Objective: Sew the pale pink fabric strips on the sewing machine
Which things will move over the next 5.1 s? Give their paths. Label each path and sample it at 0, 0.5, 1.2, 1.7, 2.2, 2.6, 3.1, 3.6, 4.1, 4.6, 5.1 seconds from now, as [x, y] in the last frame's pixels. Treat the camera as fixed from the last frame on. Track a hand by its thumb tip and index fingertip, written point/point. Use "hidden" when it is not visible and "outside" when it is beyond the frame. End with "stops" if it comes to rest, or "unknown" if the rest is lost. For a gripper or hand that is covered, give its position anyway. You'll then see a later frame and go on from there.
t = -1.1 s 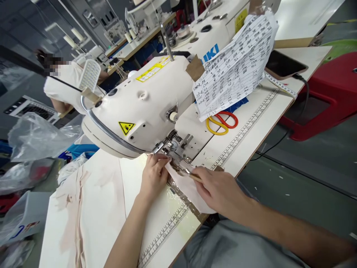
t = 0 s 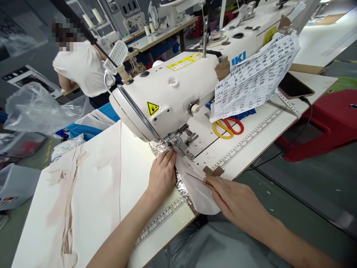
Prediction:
wooden-handled awl: [206, 182] [201, 178] [192, 174] [187, 169] [191, 174] [204, 171] [208, 169] [210, 169] [198, 178] [182, 164] [183, 161]
pale pink fabric strip: [195, 186] [193, 184] [191, 185] [185, 182] [186, 176] [188, 168] [185, 164] [162, 153] [153, 149] [151, 146] [151, 142]
left hand: [169, 165]/[177, 153] [172, 170]/[178, 155] [178, 173]/[183, 158] [177, 164]/[176, 153] [181, 169]/[180, 155] [185, 169]/[182, 157] [183, 170]/[181, 157] [183, 172]/[181, 158] [181, 167]/[178, 155] [173, 164]/[178, 152] [171, 162]/[174, 151]
right hand: [218, 187]/[204, 184] [213, 182]/[201, 176] [204, 177]/[195, 176] [197, 174]/[191, 173] [200, 179]/[193, 178] [210, 176]/[203, 175] [212, 173]/[206, 175] [211, 174]/[206, 165] [197, 180]/[188, 177] [184, 170]/[180, 168] [186, 169]/[181, 165]

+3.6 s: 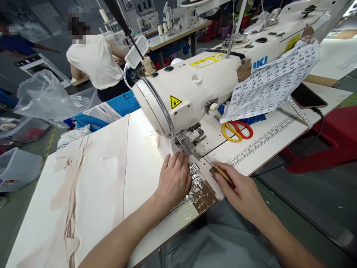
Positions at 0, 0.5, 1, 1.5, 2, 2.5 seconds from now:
wooden-handled awl: [218, 169] [205, 176] [189, 162] [189, 159] [182, 166] [183, 168]
pale pink fabric strip: [170, 150] [162, 144] [160, 141] [160, 138] [155, 133] [155, 133]
left hand: [189, 170]/[188, 156] [187, 165]/[185, 153] [180, 162]/[185, 150] [178, 159]/[180, 149] [162, 160]/[170, 153] outside/[53, 265]
right hand: [219, 174]/[214, 165] [204, 178]/[196, 175] [191, 168]/[186, 166] [192, 167]/[187, 163] [189, 176]/[181, 165] [189, 177]/[177, 163]

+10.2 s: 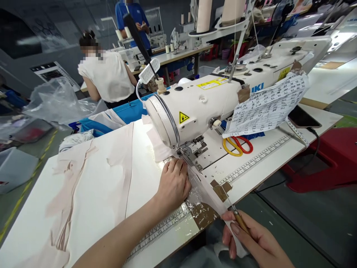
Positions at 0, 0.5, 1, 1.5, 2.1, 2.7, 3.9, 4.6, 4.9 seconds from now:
wooden-handled awl: [237, 214] [228, 210] [220, 206] [194, 171] [191, 168] [191, 168] [246, 227] [232, 207] [223, 193]
pale pink fabric strip: [201, 190] [201, 187] [201, 195] [203, 199] [200, 202] [201, 202] [219, 204] [216, 216] [210, 210]
left hand: [187, 176]/[188, 165] [182, 170]/[185, 162] [176, 160]/[180, 161] [178, 160]/[179, 162] [178, 161]/[178, 161] [177, 159]/[178, 160] [180, 174]/[188, 164] [176, 172]/[186, 161] [174, 167]/[184, 161]

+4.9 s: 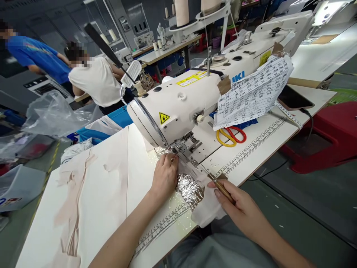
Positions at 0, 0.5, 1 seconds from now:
wooden-handled awl: [219, 185] [210, 180] [202, 175]
pale pink fabric strip: [208, 203] [203, 201] [200, 199]
right hand: [216, 190]/[209, 190] [209, 184]/[202, 183] [201, 178]/[196, 180]

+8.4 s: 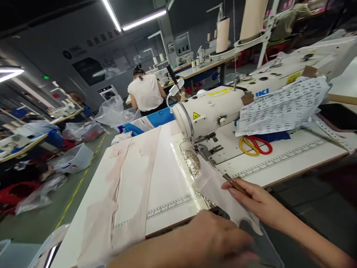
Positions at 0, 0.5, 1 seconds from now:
wooden-handled awl: [231, 181] [190, 177] [209, 177]
pale pink fabric strip: [219, 192] [188, 187] [200, 176]
left hand: [254, 255]/[250, 240] [194, 158]/[195, 155] [192, 155]/[194, 156]
right hand: [227, 186]/[221, 186] [194, 182]/[183, 178] [213, 181]/[205, 176]

